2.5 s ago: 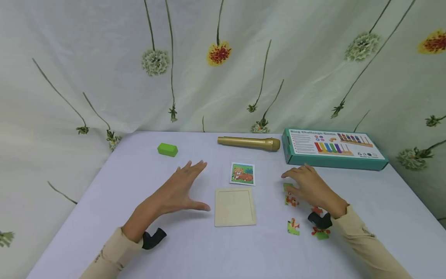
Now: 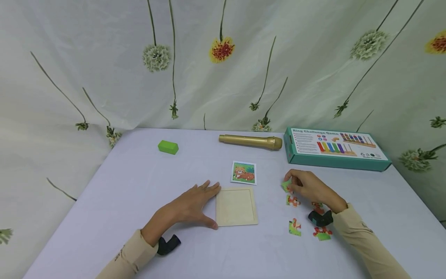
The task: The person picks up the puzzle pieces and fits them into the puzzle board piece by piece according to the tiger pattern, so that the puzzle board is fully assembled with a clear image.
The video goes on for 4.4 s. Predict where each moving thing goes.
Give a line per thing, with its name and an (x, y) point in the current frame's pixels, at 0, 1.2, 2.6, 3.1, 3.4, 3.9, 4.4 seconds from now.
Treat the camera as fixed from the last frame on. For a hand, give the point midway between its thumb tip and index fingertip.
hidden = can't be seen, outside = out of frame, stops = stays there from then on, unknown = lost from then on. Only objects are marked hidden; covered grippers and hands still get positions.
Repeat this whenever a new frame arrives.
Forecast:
green and orange corner puzzle piece: (286, 185) (284, 181) (254, 189) (246, 191) (241, 193) (234, 196) (228, 195)
right hand: (277, 184) (275, 178) (247, 185) (238, 187) (233, 189) (226, 191) (221, 191)

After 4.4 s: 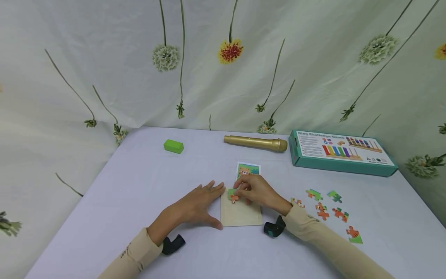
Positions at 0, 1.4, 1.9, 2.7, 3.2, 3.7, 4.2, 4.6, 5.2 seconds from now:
right hand: (226, 191) (221, 192) (221, 192) (222, 193) (235, 189) (253, 186) (271, 185) (281, 186) (296, 185)

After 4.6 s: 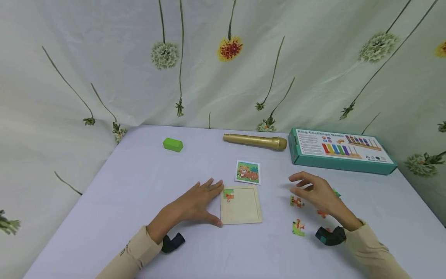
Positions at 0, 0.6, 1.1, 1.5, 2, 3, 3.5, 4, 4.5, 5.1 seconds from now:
green and orange edge puzzle piece: (314, 192) (314, 192) (314, 192) (314, 192) (313, 192) (311, 191) (311, 189) (310, 187) (308, 185) (288, 177)
right hand: (280, 184) (295, 183) (303, 187) (305, 190) (304, 192) (301, 190) (301, 189) (300, 188) (298, 183) (280, 177)

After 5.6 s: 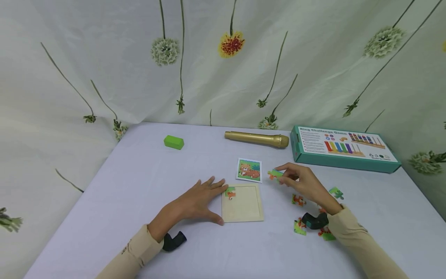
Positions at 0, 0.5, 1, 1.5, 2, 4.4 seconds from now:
green and orange edge puzzle piece: (275, 174) (266, 176) (252, 187) (246, 190) (241, 191) (240, 192)
right hand: (268, 175) (257, 176) (245, 184) (240, 187) (237, 189) (232, 193)

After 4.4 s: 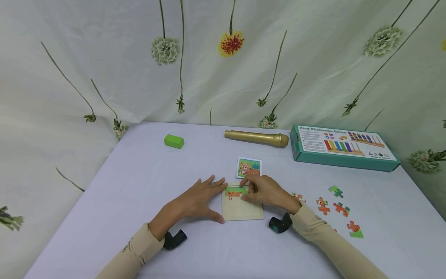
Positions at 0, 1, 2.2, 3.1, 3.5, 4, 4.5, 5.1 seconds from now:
right hand: (232, 192) (232, 189) (250, 188) (296, 177) (312, 175) (322, 182) (323, 188) (323, 190)

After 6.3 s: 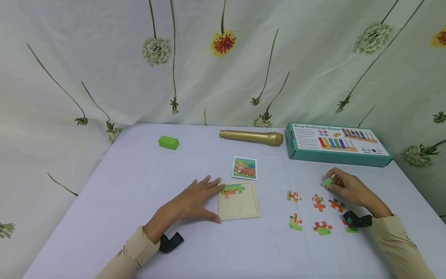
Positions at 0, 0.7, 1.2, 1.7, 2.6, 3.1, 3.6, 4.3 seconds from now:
green and teal corner puzzle piece: (328, 183) (322, 183) (317, 184) (310, 183) (293, 178) (286, 177) (277, 178) (261, 186)
right hand: (316, 182) (312, 180) (309, 179) (303, 179) (285, 175) (278, 173) (269, 175) (254, 181)

